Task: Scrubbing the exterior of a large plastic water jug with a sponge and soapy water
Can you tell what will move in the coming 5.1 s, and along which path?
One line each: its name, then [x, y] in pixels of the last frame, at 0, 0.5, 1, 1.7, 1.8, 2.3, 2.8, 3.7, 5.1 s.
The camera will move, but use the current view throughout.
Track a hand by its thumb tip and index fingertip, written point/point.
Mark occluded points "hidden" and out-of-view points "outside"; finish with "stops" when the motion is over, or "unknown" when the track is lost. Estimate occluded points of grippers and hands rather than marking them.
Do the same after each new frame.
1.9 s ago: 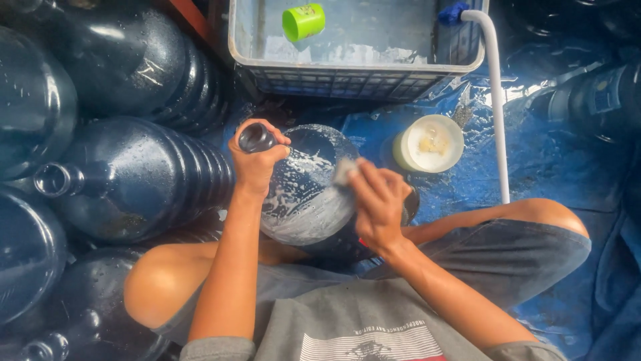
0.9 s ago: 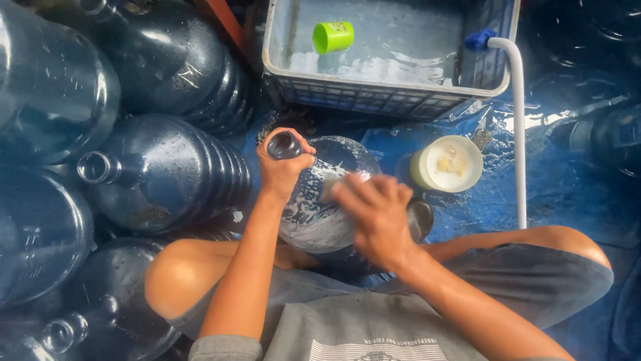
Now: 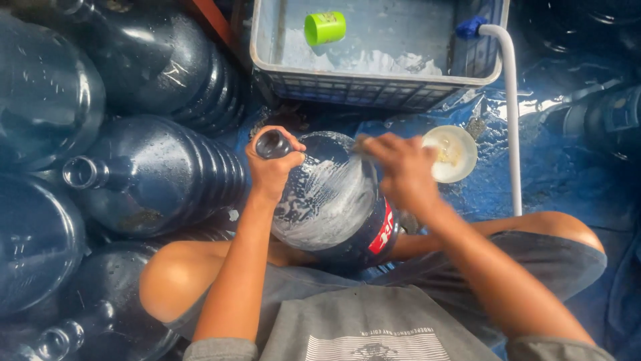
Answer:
large soapy water jug with red label: [325, 197] [326, 195] [312, 180] [318, 184] [317, 184] [323, 188] [325, 189] [324, 194] [320, 192]
small gray scrubbing sponge: [363, 146] [358, 156] [352, 166] [331, 197] [350, 199] [358, 172] [328, 201] [329, 176] [333, 193]
left hand: [304, 156]/[293, 139] [301, 170]/[285, 150] [277, 132]/[247, 119] [289, 134]/[264, 119] [287, 138]/[263, 121] [300, 146]/[287, 128] [306, 150]/[298, 131] [313, 143]/[297, 138] [289, 136]/[270, 133]
right hand: [392, 172]/[363, 143] [440, 166]/[448, 163] [357, 190]/[356, 167] [354, 213]/[335, 202] [363, 215]/[352, 203] [379, 196]/[360, 177] [363, 213]/[330, 204] [354, 197]/[330, 178] [361, 215]/[337, 192]

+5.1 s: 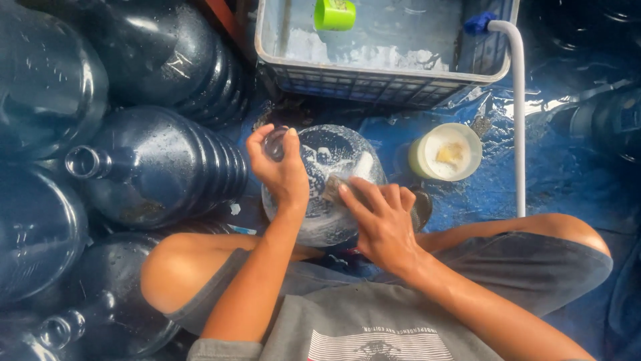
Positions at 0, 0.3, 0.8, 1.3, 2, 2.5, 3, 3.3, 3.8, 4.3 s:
small gray scrubbing sponge: [335, 191] [366, 191] [387, 196] [362, 218] [334, 207] [337, 232] [360, 211] [325, 230] [378, 189] [352, 186]
left hand: [292, 132]/[273, 128] [294, 128]/[276, 121] [312, 132]/[275, 127] [308, 140]/[282, 128] [304, 141]/[279, 129] [289, 134]/[264, 125] [284, 129]/[257, 123] [284, 127]/[256, 121] [286, 135]/[263, 125] [302, 135]/[285, 116]
right hand: [363, 213]/[339, 189] [382, 214]/[372, 191] [386, 212]/[393, 197] [368, 228]/[365, 220] [358, 233]/[339, 209] [357, 246]/[342, 236] [369, 228]/[362, 214] [339, 246]/[327, 241] [393, 207]/[380, 192] [375, 207]/[355, 188]

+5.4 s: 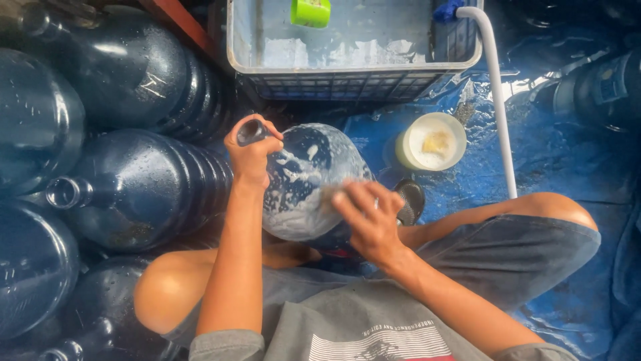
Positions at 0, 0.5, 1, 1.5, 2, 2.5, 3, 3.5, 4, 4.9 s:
small gray scrubbing sponge: [332, 199] [333, 217] [341, 173] [324, 208] [367, 203] [350, 204] [367, 205] [313, 160] [297, 207] [311, 162]
right hand: [354, 207]/[336, 199] [365, 222]/[338, 218] [373, 188]/[342, 169] [348, 227]/[328, 211] [377, 217]/[370, 201] [364, 217]/[354, 205] [380, 220]/[372, 206] [346, 182]/[312, 156] [342, 222]/[294, 203] [342, 198]/[314, 165]

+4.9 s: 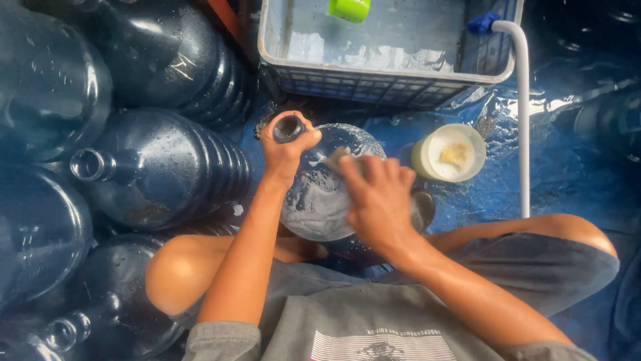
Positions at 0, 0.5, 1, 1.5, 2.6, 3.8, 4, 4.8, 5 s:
small gray scrubbing sponge: [339, 160] [346, 159] [343, 132] [374, 200] [370, 203] [356, 195] [383, 199] [377, 184] [347, 195]
left hand: [321, 134]/[307, 124] [319, 134]/[303, 127] [313, 135]/[291, 123] [313, 133]/[289, 134] [316, 144]/[302, 128] [318, 146]/[308, 132] [316, 147]/[305, 131] [322, 141]/[314, 129] [325, 142]/[318, 131]
right hand: [365, 200]/[341, 163] [369, 184]/[352, 159] [355, 168]/[350, 132] [382, 218]/[378, 200] [392, 212]/[372, 200] [380, 216]/[361, 195] [394, 212]/[384, 197] [398, 201]/[383, 182] [385, 208]/[351, 190]

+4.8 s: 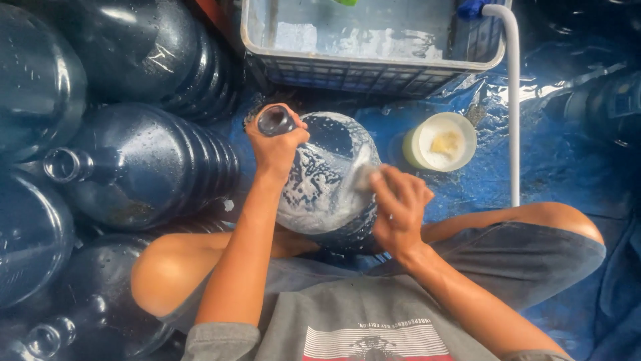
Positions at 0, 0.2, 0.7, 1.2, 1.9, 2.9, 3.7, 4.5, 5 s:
large soapy water jug with red label: [327, 182] [328, 181] [318, 185] [316, 184] [315, 188] [314, 185] [314, 184] [314, 184] [322, 186]
small gray scrubbing sponge: [365, 178] [334, 190] [337, 160] [321, 182] [309, 123] [331, 157] [358, 183] [367, 171] [360, 172]
left hand: [308, 135]/[299, 122] [310, 136]/[302, 125] [309, 137]/[299, 129] [310, 134]/[298, 130] [287, 120]/[263, 96] [289, 124]/[267, 96] [282, 128]/[267, 105] [279, 136]/[249, 125] [298, 138]/[281, 122]
right hand: [386, 194]/[370, 176] [373, 202]/[338, 184] [362, 184]/[340, 162] [351, 200]/[322, 181] [321, 141]/[315, 125] [361, 197]/[340, 156] [379, 203]/[360, 181] [375, 190]/[374, 170] [378, 191]/[366, 173]

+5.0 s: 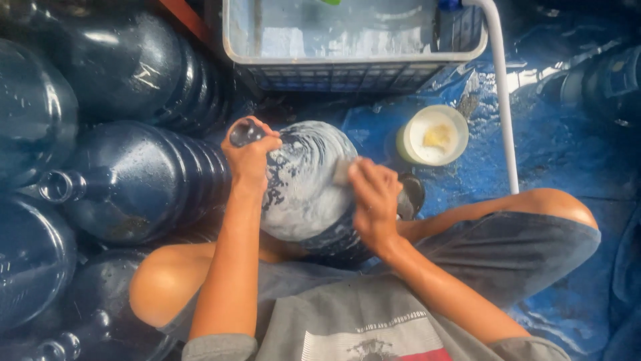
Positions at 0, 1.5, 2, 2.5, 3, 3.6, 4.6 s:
large soapy water jug with red label: [309, 188] [305, 184] [310, 176] [308, 173] [307, 171] [305, 183] [309, 185]
small gray scrubbing sponge: [344, 171] [317, 206] [320, 184] [348, 152] [332, 206] [345, 140] [355, 159]
left hand: [282, 142]/[264, 128] [285, 155]/[268, 134] [291, 143]/[275, 124] [282, 134]/[268, 117] [277, 137]/[260, 120] [282, 158]/[265, 136] [288, 163]/[275, 143]
right hand: [363, 189]/[349, 171] [352, 218]/[323, 206] [356, 201]/[323, 180] [366, 175]/[353, 152] [353, 213]/[335, 205] [362, 161]/[350, 138] [373, 174]/[359, 153]

